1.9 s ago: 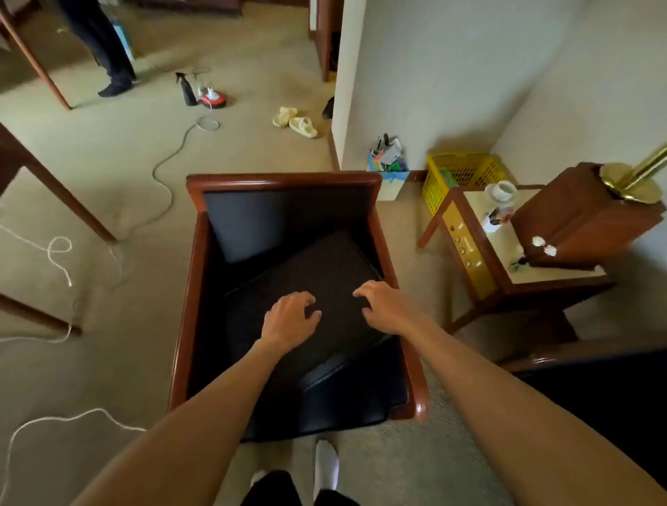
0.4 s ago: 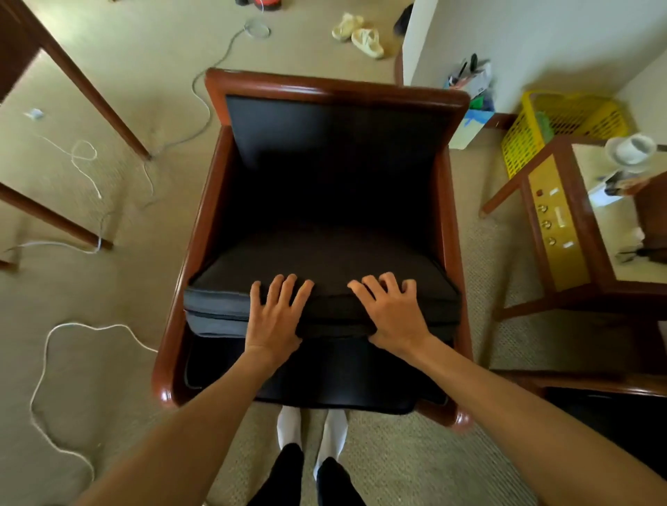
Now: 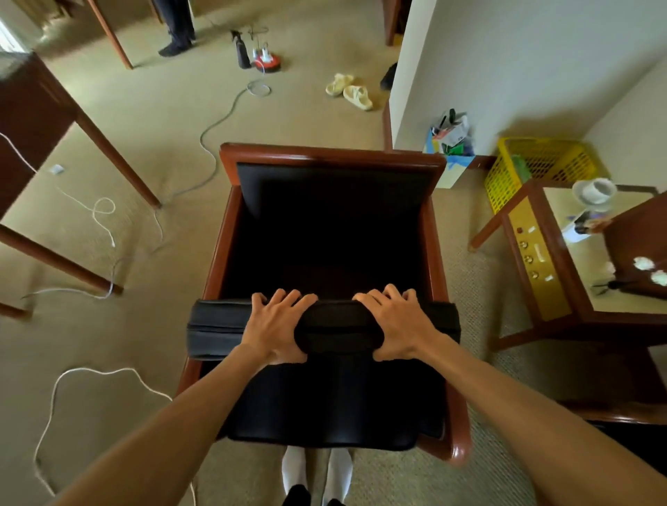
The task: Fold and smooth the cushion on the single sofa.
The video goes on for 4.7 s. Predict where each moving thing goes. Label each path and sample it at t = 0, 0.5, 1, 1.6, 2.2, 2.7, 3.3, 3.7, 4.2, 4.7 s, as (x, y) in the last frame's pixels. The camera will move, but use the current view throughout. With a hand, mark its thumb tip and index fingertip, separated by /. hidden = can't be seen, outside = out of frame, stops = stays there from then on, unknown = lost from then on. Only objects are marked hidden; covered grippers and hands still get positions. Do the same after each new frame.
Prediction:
dark gray back cushion: (323, 326) (313, 279) (311, 262) (303, 259) (327, 247) (337, 242) (317, 228) (303, 235) (325, 243) (327, 258)
left hand: (309, 357)/(313, 294) (302, 303)/(311, 240) (293, 281)/(292, 231) (309, 273)/(296, 221) (291, 265)/(285, 207) (280, 241)/(286, 183) (284, 240)/(302, 172) (312, 244)/(331, 175) (288, 203)/(323, 150) (296, 225)/(350, 169)
right hand: (371, 356)/(358, 293) (404, 308)/(412, 241) (415, 259)/(400, 218) (373, 234)/(368, 157) (392, 212)/(387, 167) (359, 245)/(370, 187) (360, 220)/(371, 160) (358, 277)/(386, 225) (322, 253)/(356, 228) (336, 311)/(382, 265)

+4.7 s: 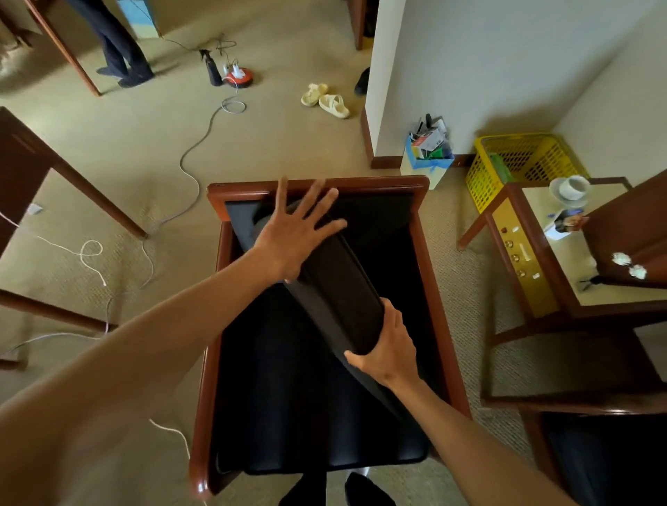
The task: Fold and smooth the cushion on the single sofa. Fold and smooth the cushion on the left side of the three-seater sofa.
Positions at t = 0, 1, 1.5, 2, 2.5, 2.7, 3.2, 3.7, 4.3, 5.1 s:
dark gray back cushion: (328, 303) (324, 297) (322, 279) (324, 282) (321, 246) (321, 240) (321, 237) (321, 241) (329, 254) hidden
left hand: (295, 274)/(342, 216) (275, 319)/(267, 272) (286, 294)/(288, 252) (289, 305)/(295, 261) (293, 253)/(294, 203) (293, 242)/(294, 196) (285, 240)/(296, 195) (287, 239)/(296, 196) (412, 114)/(398, 106) unknown
right hand: (343, 354)/(381, 301) (349, 316)/(354, 267) (368, 291)/(360, 248) (374, 299)/(366, 259) (362, 249)/(362, 202) (360, 238)/(362, 193) (352, 242)/(363, 200) (364, 238)/(361, 195) (438, 143)/(436, 122) unknown

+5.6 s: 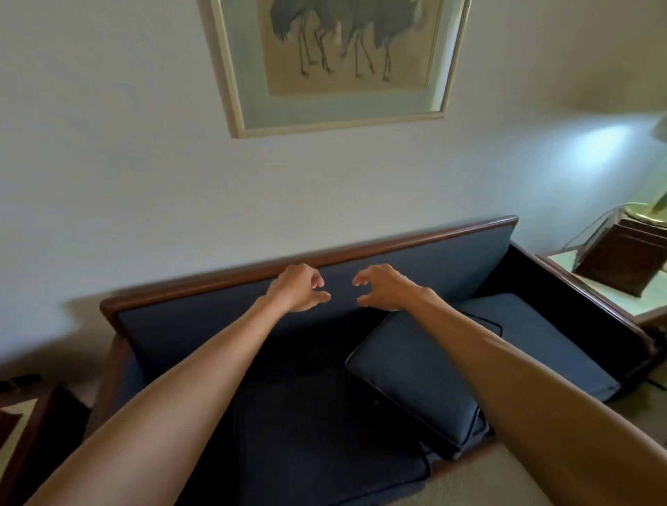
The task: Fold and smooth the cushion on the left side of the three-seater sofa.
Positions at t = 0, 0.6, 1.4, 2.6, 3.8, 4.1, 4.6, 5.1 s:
dark gray back cushion: (318, 443) (318, 443) (318, 443) (318, 443) (301, 381) (300, 378) (300, 345) (265, 366)
left hand: (331, 296)/(322, 287) (366, 408)/(358, 398) (389, 505)/(375, 445) outside/(336, 464) (282, 402)/(299, 364) (279, 393)/(291, 356) (278, 350)/(288, 306) (232, 348)/(246, 316)
right hand: (356, 301)/(353, 285) (397, 423)/(393, 412) (407, 424)/(392, 386) (381, 500)/(357, 464) (346, 417)/(329, 362) (348, 399)/(335, 354) (338, 347)/(328, 312) (300, 354)/(293, 323)

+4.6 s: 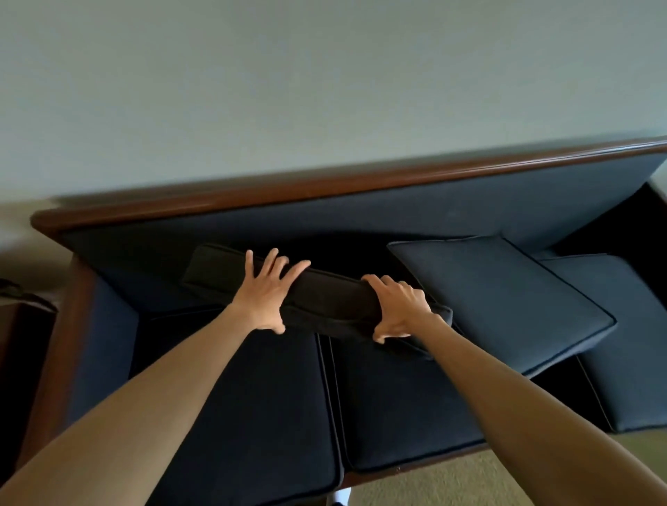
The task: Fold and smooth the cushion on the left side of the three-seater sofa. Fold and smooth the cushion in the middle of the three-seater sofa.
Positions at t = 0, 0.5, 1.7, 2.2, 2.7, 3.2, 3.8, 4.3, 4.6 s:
dark gray back cushion: (318, 300) (264, 324) (199, 302) (203, 284) (207, 278) (204, 279) (204, 261) stops
left hand: (285, 328)/(305, 261) (214, 324)/(236, 274) (121, 324)/(133, 268) (133, 291)/(135, 233) (135, 268)/(132, 213) (137, 261)/(132, 216) (350, 273)/(346, 261) (472, 395)/(459, 384) (447, 409)/(421, 398)
right hand: (376, 342)/(366, 279) (317, 355)/(310, 295) (240, 305)/(229, 254) (242, 265)/(228, 217) (246, 245)/(233, 205) (247, 247)/(238, 206) (396, 267)/(388, 248) (545, 393)/(532, 377) (503, 385)/(511, 395)

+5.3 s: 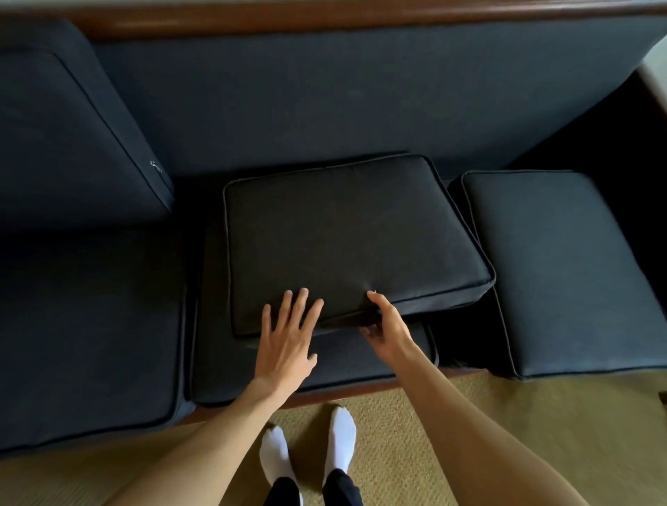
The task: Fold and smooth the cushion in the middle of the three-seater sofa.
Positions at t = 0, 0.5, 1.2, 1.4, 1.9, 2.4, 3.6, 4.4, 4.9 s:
dark gray back cushion: (352, 242) (347, 212) (342, 197) (319, 210) (319, 200) (277, 162) (279, 153) (261, 141) (261, 141)
left hand: (313, 367)/(314, 304) (280, 271)/(302, 197) (251, 194)/(288, 117) (215, 207)/(251, 128) (219, 174)/(240, 95) (167, 99)/(197, 41) (163, 59)/(173, 6) (583, 80)/(573, 75) (623, 282)/(600, 266)
right hand: (363, 293)/(363, 301) (377, 262)/(404, 237) (395, 216)/(386, 139) (366, 208)/(354, 126) (375, 170)/(356, 96) (327, 115)/(310, 53) (330, 59)/(313, 0) outside/(653, 78) outside

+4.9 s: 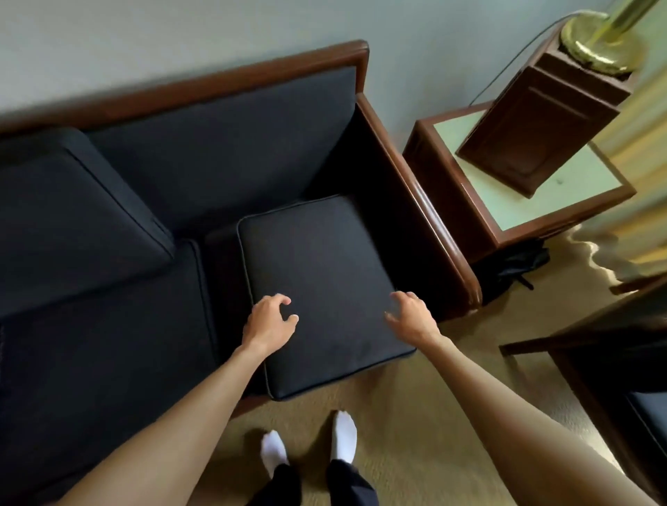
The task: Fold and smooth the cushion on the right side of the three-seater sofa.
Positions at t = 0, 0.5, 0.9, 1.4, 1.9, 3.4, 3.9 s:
dark gray back cushion: (318, 292) (318, 292) (322, 290) (309, 232) (307, 200) (269, 203) (285, 216)
left hand: (296, 317)/(289, 304) (297, 351)/(253, 338) (287, 349)/(250, 347) (220, 212)/(188, 232) (235, 237)/(219, 148) (279, 170)/(238, 90) (186, 239)/(148, 180)
right hand: (384, 315)/(391, 297) (398, 321)/(412, 325) (395, 309)/(412, 316) (393, 185)/(410, 192) (392, 197)/(398, 107) (342, 211)/(340, 144) (290, 212)/(280, 165)

